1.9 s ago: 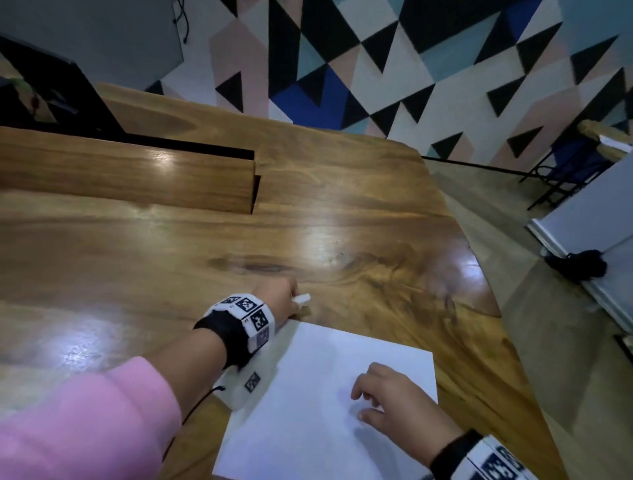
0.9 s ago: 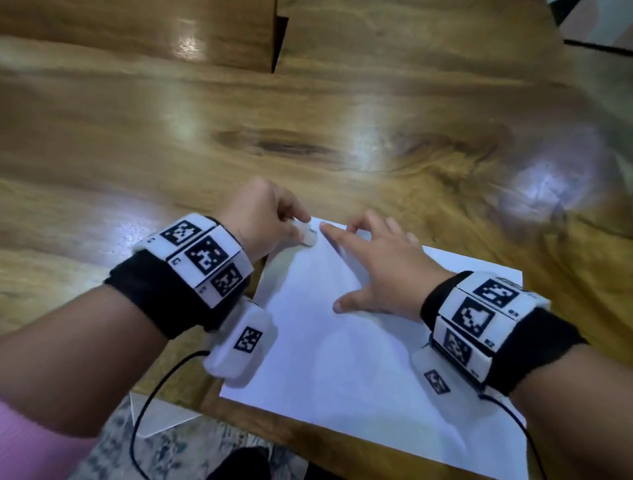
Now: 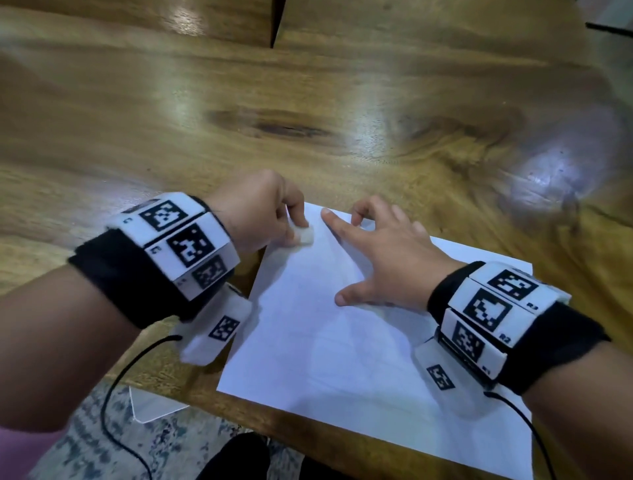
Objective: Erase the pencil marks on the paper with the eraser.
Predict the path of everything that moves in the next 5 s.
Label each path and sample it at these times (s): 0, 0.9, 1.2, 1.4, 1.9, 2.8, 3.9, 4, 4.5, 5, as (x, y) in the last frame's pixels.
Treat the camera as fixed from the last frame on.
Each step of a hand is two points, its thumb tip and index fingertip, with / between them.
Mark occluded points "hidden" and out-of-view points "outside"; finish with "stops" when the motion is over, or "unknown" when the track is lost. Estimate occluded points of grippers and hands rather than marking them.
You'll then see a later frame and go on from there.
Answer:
small white eraser: (303, 236) (294, 264) (277, 287) (292, 227) (284, 268) (286, 262) (308, 264) (309, 263) (318, 226) (320, 229)
left hand: (308, 236)/(305, 229) (301, 262)/(303, 252) (291, 290)/(282, 283) (305, 230)/(299, 221) (295, 271)/(288, 260) (294, 264)/(289, 255) (320, 258)/(311, 259) (318, 257)/(309, 258) (326, 226)/(321, 219) (334, 231)/(325, 223)
right hand: (329, 301)/(319, 208) (325, 307)/(316, 209) (325, 307)/(316, 209) (324, 307)/(316, 207) (325, 307)/(316, 209) (325, 307)/(316, 209) (327, 304)/(316, 207) (342, 297)/(324, 208) (349, 297)/(330, 206) (349, 297)/(330, 206)

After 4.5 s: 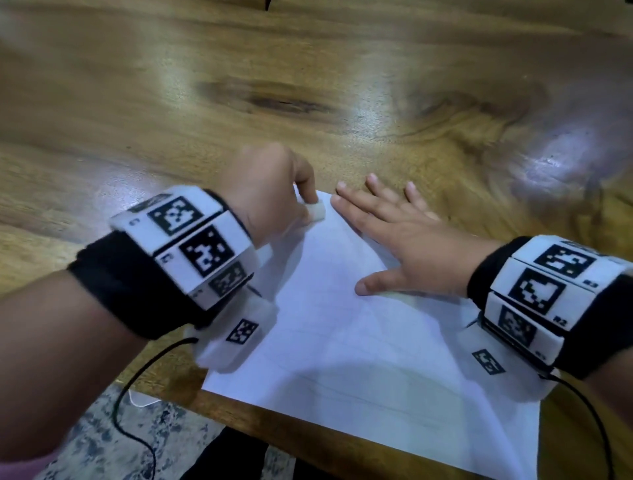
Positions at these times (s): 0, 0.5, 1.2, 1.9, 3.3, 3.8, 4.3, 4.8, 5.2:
small white eraser: (315, 212) (316, 216) (316, 234) (313, 272) (302, 235) (325, 221) (326, 236) (300, 294) (293, 279)
left hand: (323, 213)/(317, 204) (332, 218)/(322, 209) (332, 237)/(324, 227) (328, 265)/(316, 260) (315, 228)/(306, 225) (335, 218)/(329, 210) (337, 235)/(328, 229) (306, 290)/(303, 280) (302, 273)/(300, 262)
right hand: (347, 290)/(328, 190) (347, 290)/(328, 190) (347, 289)/(330, 190) (343, 289)/(331, 191) (342, 290)/(331, 189) (336, 308)/(342, 200) (337, 308)/(341, 199) (337, 308)/(339, 200) (332, 310)/(325, 205)

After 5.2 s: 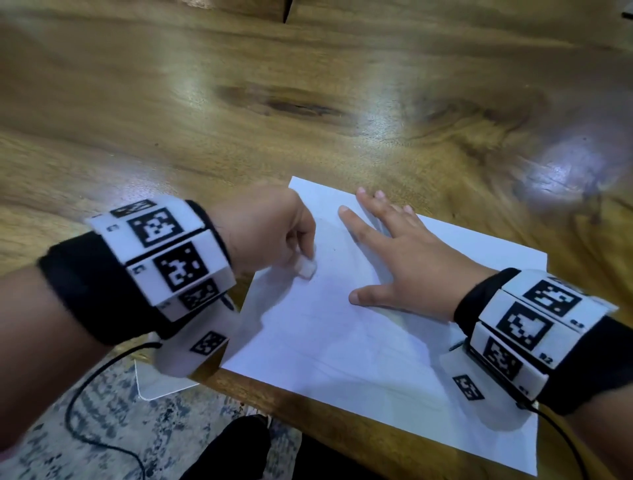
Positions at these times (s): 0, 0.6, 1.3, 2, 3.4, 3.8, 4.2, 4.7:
small white eraser: (306, 267) (307, 219) (311, 269) (284, 303) (281, 243) (273, 259) (287, 266) (314, 246)
left hand: (315, 262)/(313, 251) (320, 222)/(319, 209) (317, 268)/(319, 258) (286, 304)/(278, 305) (293, 244)/(285, 238) (286, 262)/(275, 257) (300, 267)/(290, 259) (327, 245)/(322, 235)

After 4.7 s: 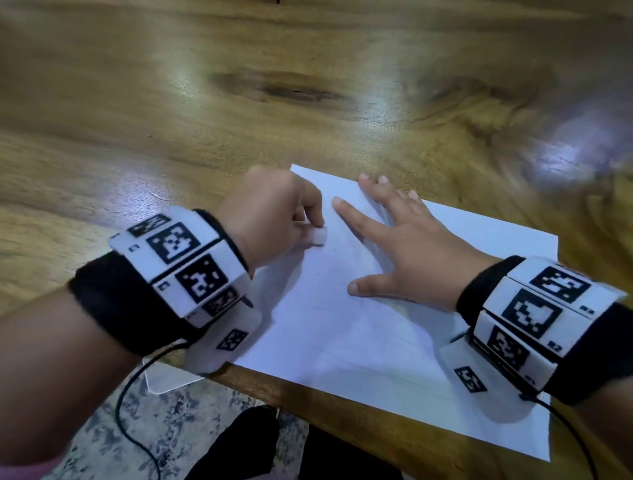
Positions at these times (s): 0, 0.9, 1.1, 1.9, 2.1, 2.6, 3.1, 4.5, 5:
small white eraser: (316, 236) (295, 270) (284, 313) (289, 309) (301, 285) (283, 339) (274, 289) (325, 292) (327, 243)
left hand: (329, 234)/(324, 224) (306, 269)/(292, 271) (296, 314)/(294, 300) (296, 306)/(291, 300) (313, 288)/(297, 288) (294, 343)/(298, 324) (287, 298)/(273, 293) (334, 285)/(329, 282) (332, 248)/(332, 242)
right hand: (341, 288)/(329, 192) (340, 287)/(328, 192) (340, 287)/(330, 193) (340, 287)/(330, 193) (340, 287)/(328, 192) (341, 288)/(329, 192) (340, 287)/(328, 192) (339, 287)/(329, 191) (361, 291)/(351, 184)

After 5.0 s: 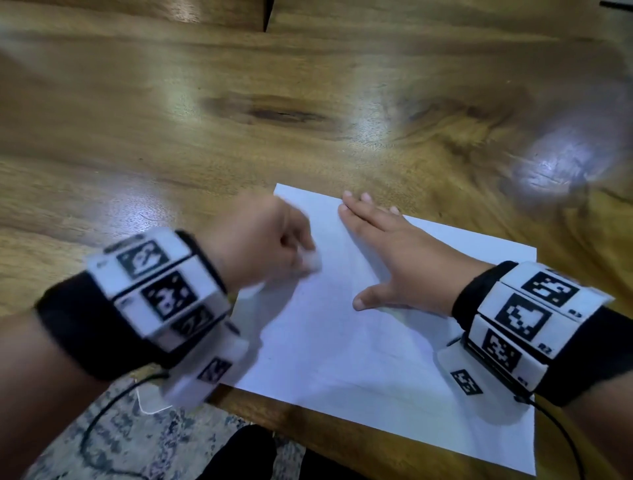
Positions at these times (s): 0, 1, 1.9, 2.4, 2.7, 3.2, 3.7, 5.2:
small white eraser: (311, 260) (336, 285) (309, 344) (336, 269) (325, 348) (319, 322) (310, 311) (326, 322)
left hand: (316, 264)/(315, 259) (346, 281)/(337, 283) (310, 334)/(314, 328) (343, 264)/(340, 259) (330, 339)/(324, 345) (324, 317)/(322, 309) (318, 310)/(306, 313) (335, 323)/(317, 327)
right hand: (346, 306)/(334, 202) (347, 306)/(335, 200) (346, 307)/(336, 201) (346, 307)/(335, 202) (346, 306)/(337, 201) (349, 318)/(337, 201) stops

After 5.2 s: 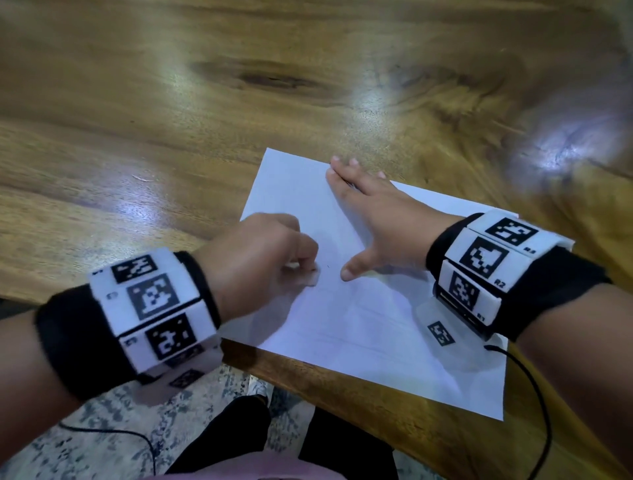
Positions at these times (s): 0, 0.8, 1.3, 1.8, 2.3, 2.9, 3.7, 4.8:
small white eraser: (310, 278) (297, 324) (316, 348) (323, 293) (326, 277) (308, 324) (326, 170) (345, 197)
left hand: (318, 279)/(302, 282) (302, 325)/(299, 321) (309, 340)/(318, 348) (324, 294)/(326, 296) (328, 274)/(323, 277) (304, 315)/(316, 315) (336, 164)/(325, 164) (349, 194)/(347, 188)
right hand: (334, 278)/(325, 165) (333, 277)/(326, 164) (334, 276)/(328, 164) (334, 277)/(326, 163) (332, 277)/(325, 165) (333, 276)/(323, 163) (363, 272)/(367, 170) (357, 278)/(367, 171)

